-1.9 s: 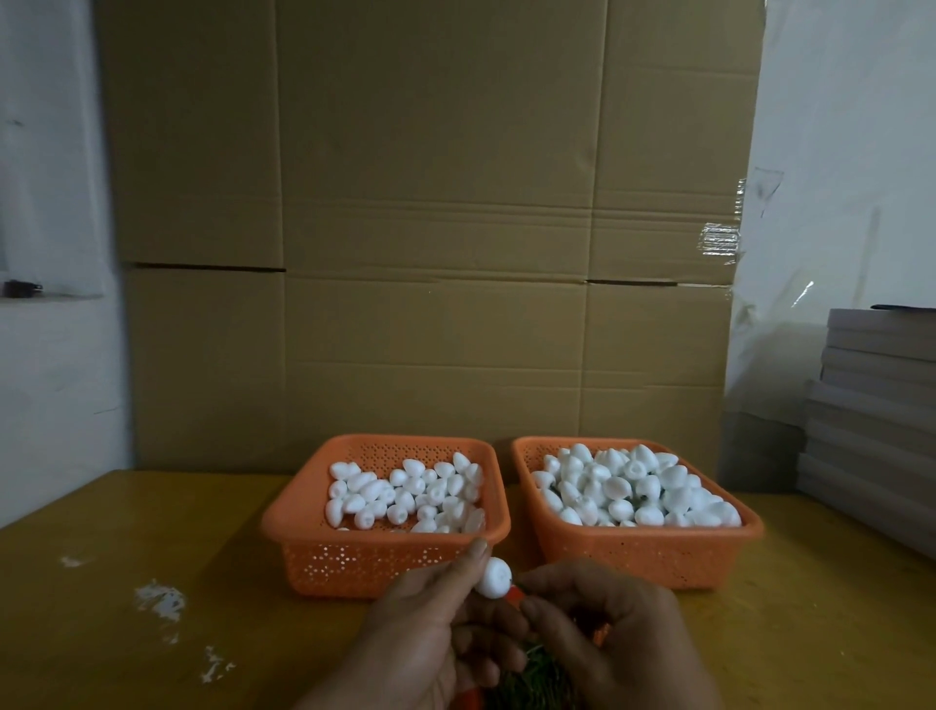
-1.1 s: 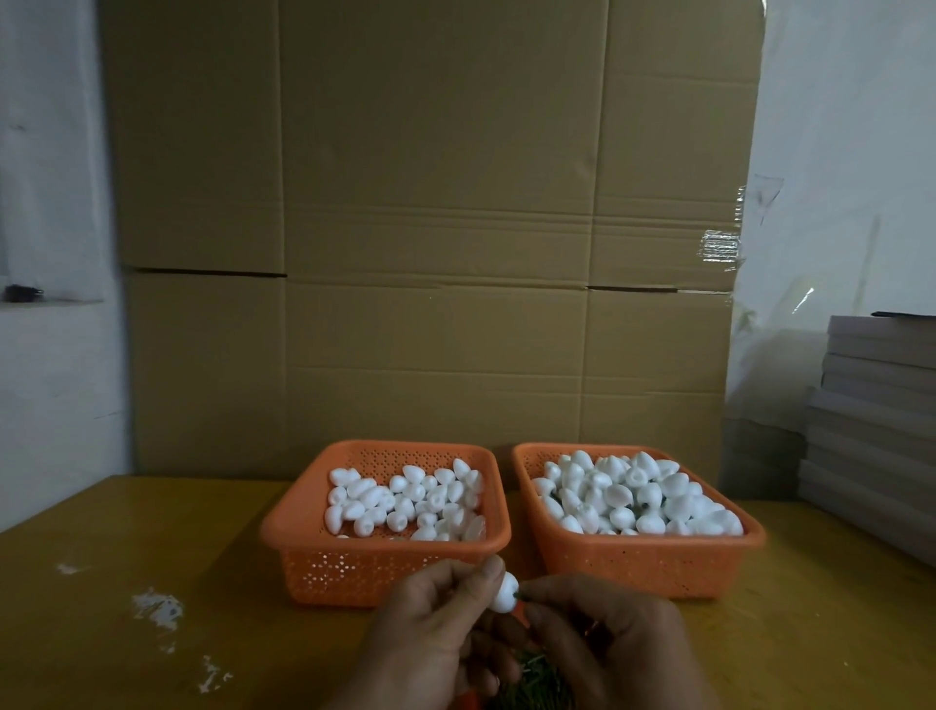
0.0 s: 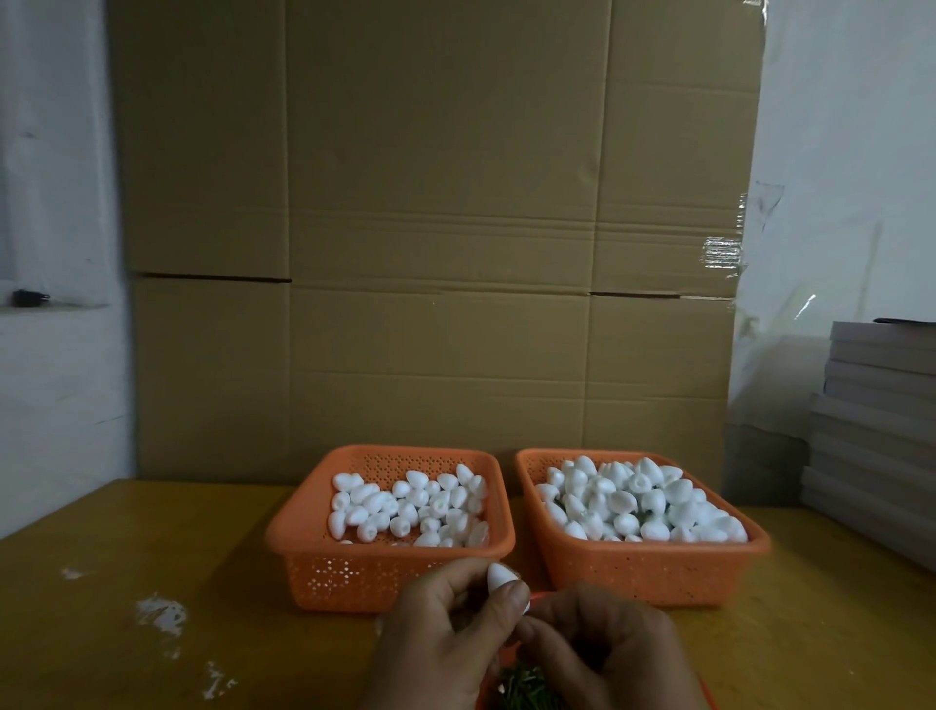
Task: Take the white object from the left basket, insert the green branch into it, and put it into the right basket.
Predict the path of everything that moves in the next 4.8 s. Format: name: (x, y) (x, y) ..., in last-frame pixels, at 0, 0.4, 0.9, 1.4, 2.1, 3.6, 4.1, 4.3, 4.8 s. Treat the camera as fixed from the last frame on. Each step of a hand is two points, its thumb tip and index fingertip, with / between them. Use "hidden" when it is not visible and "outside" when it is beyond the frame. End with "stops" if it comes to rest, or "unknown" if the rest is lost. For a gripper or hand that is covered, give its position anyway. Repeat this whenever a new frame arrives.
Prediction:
white foam bud: (506, 584) (502, 580) (508, 578) (593, 488) hidden hidden hidden hidden hidden
left hand: (539, 574)/(532, 590) (516, 581)/(525, 581) (527, 581)/(529, 573) (535, 617)/(531, 569) (539, 623)/(534, 592) (403, 543)/(405, 538) (388, 545)/(390, 512) unknown
right hand: (513, 640)/(515, 641) (514, 649)/(513, 646) (510, 641)/(516, 639) (601, 523)/(598, 528) (643, 473)/(648, 490) (526, 657)/(516, 605) (525, 656)/(520, 610) (528, 660)/(517, 605) (527, 654)/(519, 598)

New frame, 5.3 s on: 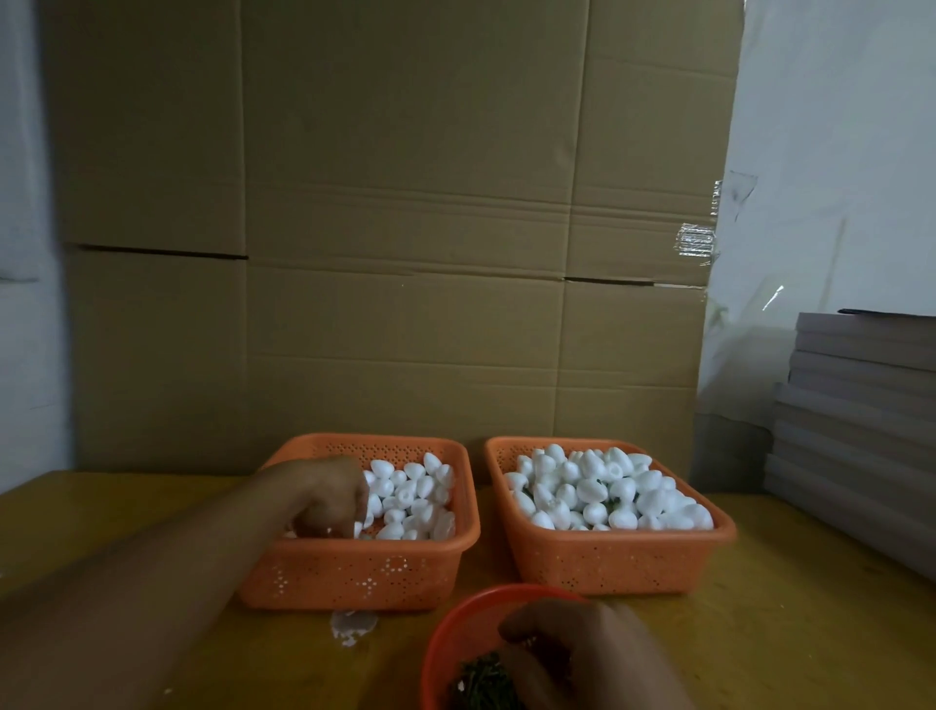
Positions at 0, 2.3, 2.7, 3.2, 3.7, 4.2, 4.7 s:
white foam bud: hidden (465, 628) (425, 612) (436, 622) (435, 631) (450, 598) (445, 600)
short green stem: hidden hidden (476, 596) (469, 612) (470, 633) (476, 624) (476, 628)
left hand: (348, 536)/(363, 528) (491, 608)/(488, 593) (423, 562)/(470, 567) (439, 571)/(472, 558) (440, 578)/(464, 604) (466, 608)/(476, 557) (462, 615)/(463, 595)
right hand: (487, 650)/(482, 579) (487, 639)/(487, 641) (492, 626)/(482, 619) (476, 653)/(461, 634) (446, 658)/(460, 645) (462, 654)/(455, 632) (455, 647)/(457, 644)

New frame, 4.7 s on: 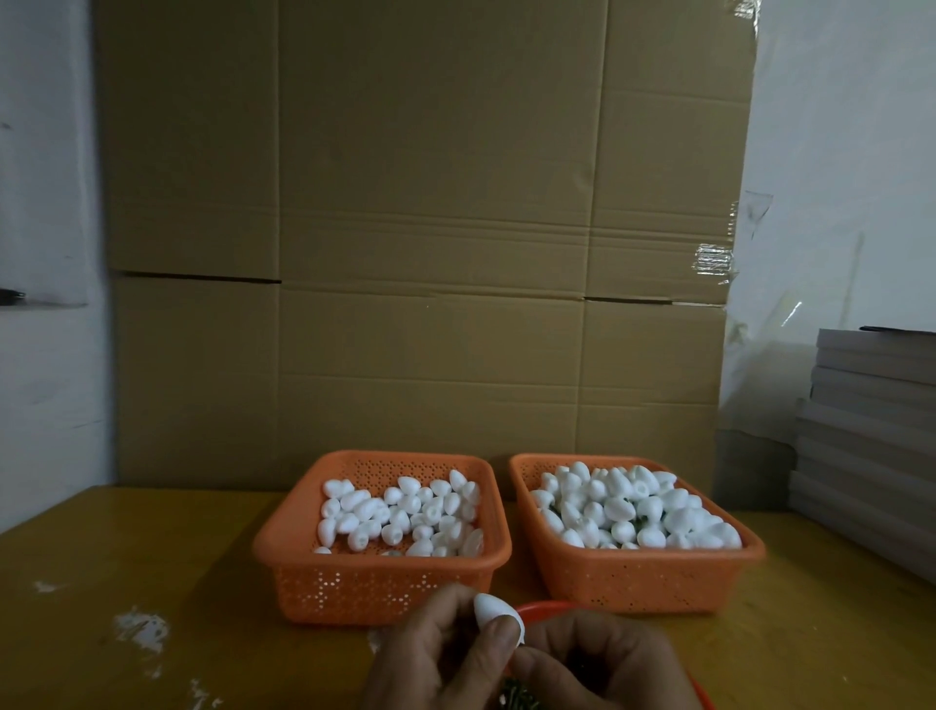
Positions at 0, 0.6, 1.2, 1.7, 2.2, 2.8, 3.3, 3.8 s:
white foam bud: (499, 616) (517, 587) (622, 470) (631, 471) (636, 481) stops
left hand: (516, 630)/(510, 612) (505, 590)/(509, 580) (518, 620)/(509, 645) (512, 627)/(509, 647) (513, 614)/(511, 652) (405, 486)/(400, 503) unknown
right hand: (502, 662)/(504, 659) (526, 638)/(529, 644) (638, 486)/(635, 506) (639, 475)/(647, 501) (663, 485)/(640, 485) (544, 644)/(529, 663) unknown

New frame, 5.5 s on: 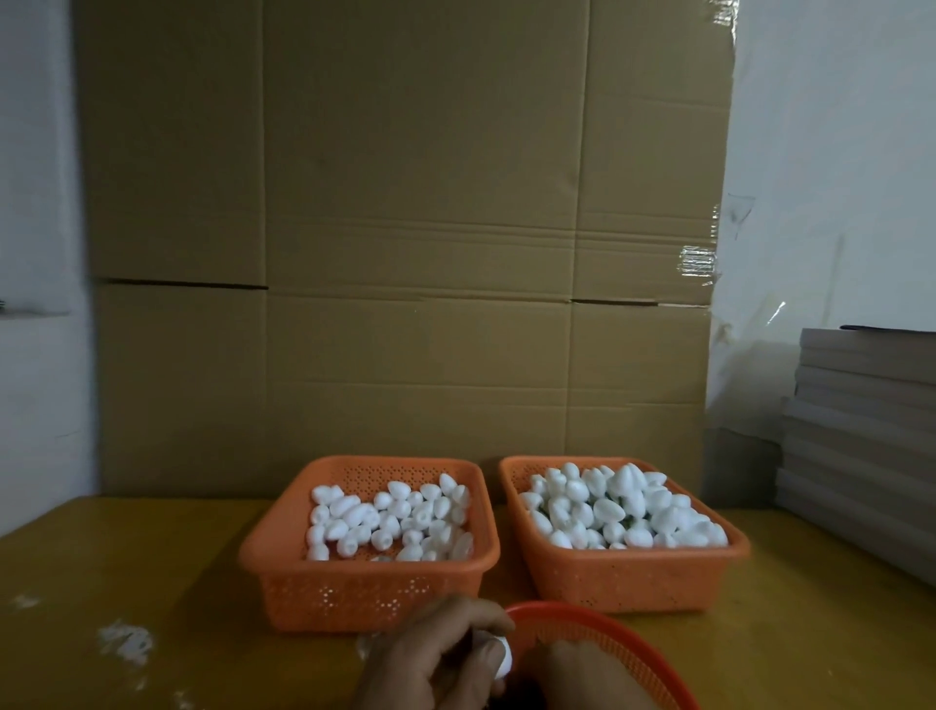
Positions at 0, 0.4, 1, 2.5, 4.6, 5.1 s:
white foam bud: hidden hidden (473, 627) (464, 651) hidden hidden

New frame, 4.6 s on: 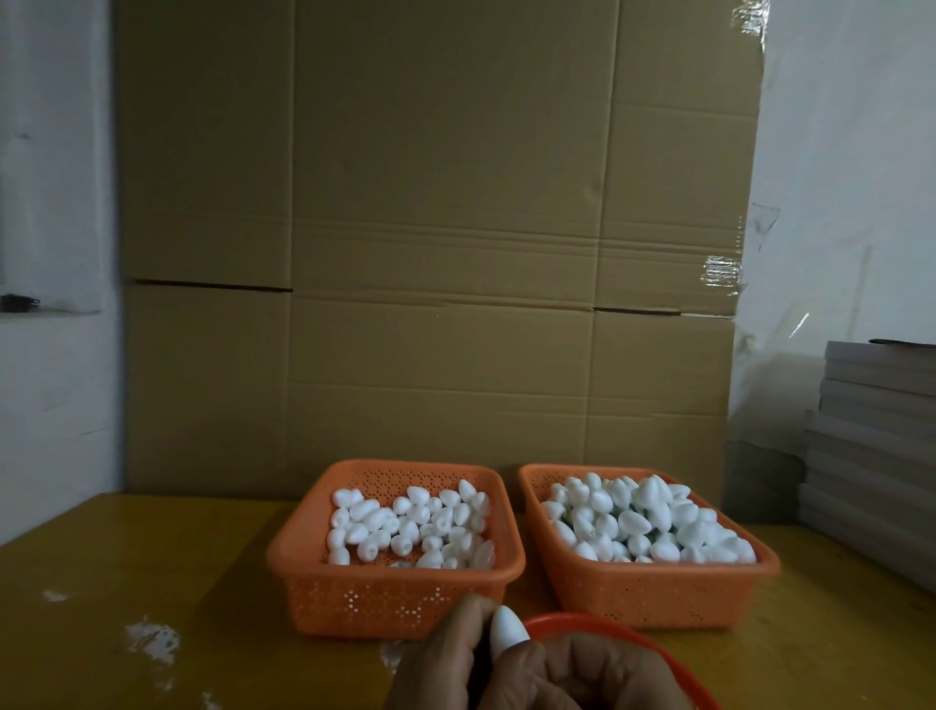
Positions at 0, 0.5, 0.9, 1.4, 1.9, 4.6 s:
white foam bud: hidden hidden (596, 487) (626, 487) hidden hidden

